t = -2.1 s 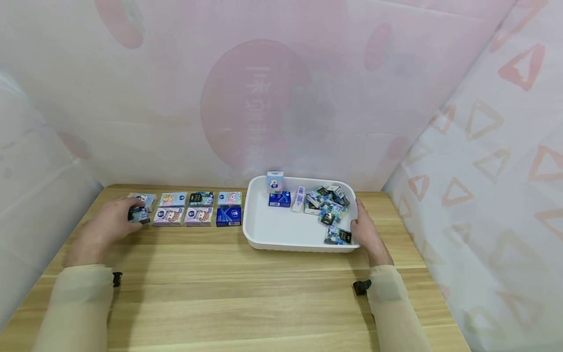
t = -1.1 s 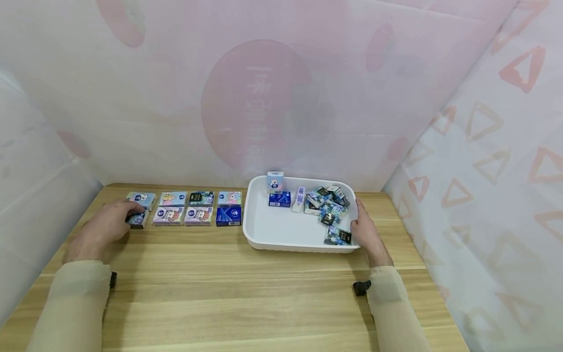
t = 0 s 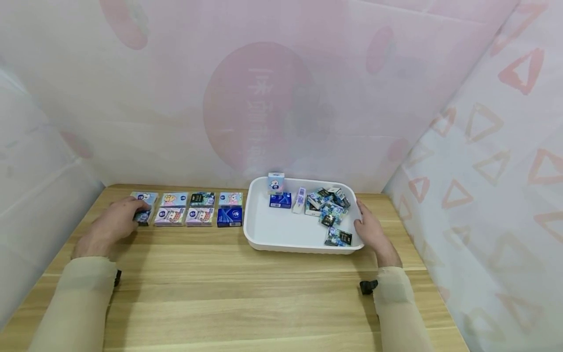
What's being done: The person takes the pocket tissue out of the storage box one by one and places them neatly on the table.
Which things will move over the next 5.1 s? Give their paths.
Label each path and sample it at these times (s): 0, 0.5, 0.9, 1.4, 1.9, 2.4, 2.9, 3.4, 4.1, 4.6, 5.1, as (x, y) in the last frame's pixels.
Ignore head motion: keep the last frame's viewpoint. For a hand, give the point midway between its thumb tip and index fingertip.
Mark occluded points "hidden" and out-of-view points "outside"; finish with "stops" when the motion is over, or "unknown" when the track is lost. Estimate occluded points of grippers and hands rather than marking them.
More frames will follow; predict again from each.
dark floral tissue pack: (331, 215) (331, 215) (331, 215) (331, 215) (331, 215) (331, 215) (331, 215) (332, 217) (334, 219) (329, 224) (320, 225)
left hand: (136, 214) (163, 204) (205, 201) (248, 205) (277, 208) (301, 211) (324, 215) (334, 214) (326, 212) (320, 220) (314, 222)

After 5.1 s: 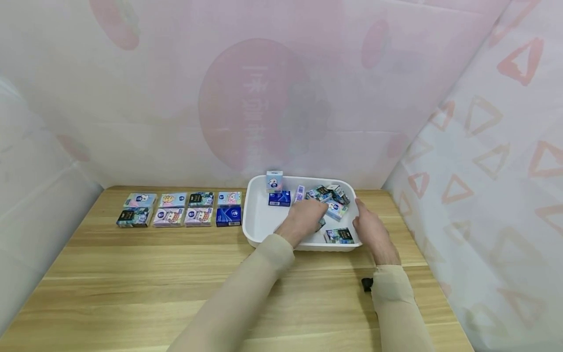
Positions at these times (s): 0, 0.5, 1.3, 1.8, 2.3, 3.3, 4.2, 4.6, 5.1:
dark floral tissue pack: (319, 223) (305, 218) (274, 214) (250, 214) (231, 219) (227, 235) (229, 242) (232, 237) (228, 236)
left hand: (313, 220) (300, 218) (271, 214) (248, 213) (229, 217) (223, 233) (225, 245) (228, 239) (232, 227)

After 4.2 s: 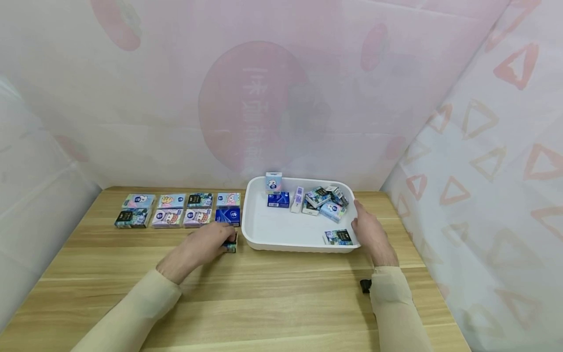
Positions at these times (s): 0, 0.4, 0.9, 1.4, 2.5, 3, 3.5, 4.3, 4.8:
dark floral tissue pack: (338, 237) (338, 237) (338, 237) (338, 237) (338, 237) (338, 237) (340, 237) (332, 235) (318, 230)
left hand: (224, 246) (227, 240) (231, 228) (256, 223) (311, 234) (326, 235) (332, 237) (324, 237) (310, 231)

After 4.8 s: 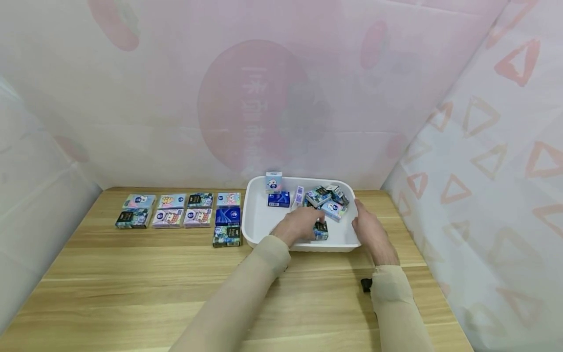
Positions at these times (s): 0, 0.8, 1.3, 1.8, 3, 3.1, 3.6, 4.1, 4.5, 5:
dark floral tissue pack: (318, 230) (302, 225) (280, 216) (260, 215) (212, 221) (208, 221) (195, 228) (195, 233) stops
left hand: (311, 230) (294, 226) (273, 219) (251, 217) (207, 224) (204, 225) (189, 230) (187, 236) stops

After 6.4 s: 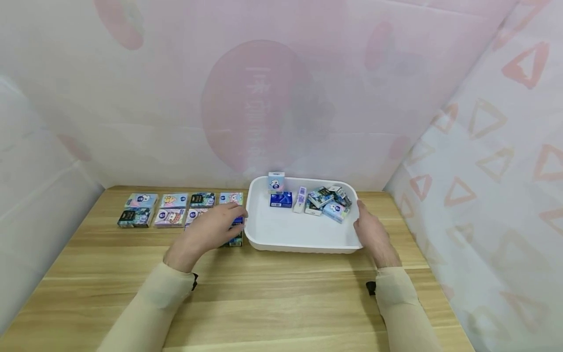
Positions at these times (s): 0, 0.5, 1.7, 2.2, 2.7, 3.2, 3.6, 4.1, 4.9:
light purple tissue pack: (300, 198) (300, 198) (300, 198) (303, 198) (302, 200) (300, 204) (295, 213) (284, 211) (255, 208)
left hand: (239, 222) (258, 219) (297, 206) (299, 204) (296, 207) (292, 206) (287, 211) (276, 211) (247, 207)

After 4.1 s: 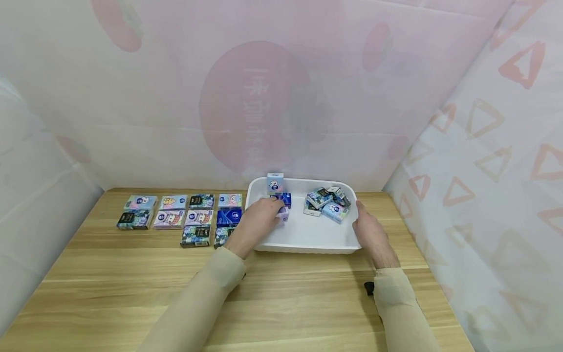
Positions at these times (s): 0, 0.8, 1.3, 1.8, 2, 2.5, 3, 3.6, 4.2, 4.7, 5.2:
light purple tissue pack: (282, 212) (254, 209) (225, 213) (196, 217) (183, 221) (166, 233) (165, 242) (166, 245) (169, 238) (173, 236) hidden
left hand: (275, 212) (246, 208) (216, 212) (186, 217) (176, 223) (157, 235) (156, 242) (157, 248) (162, 240) (173, 236) (212, 217)

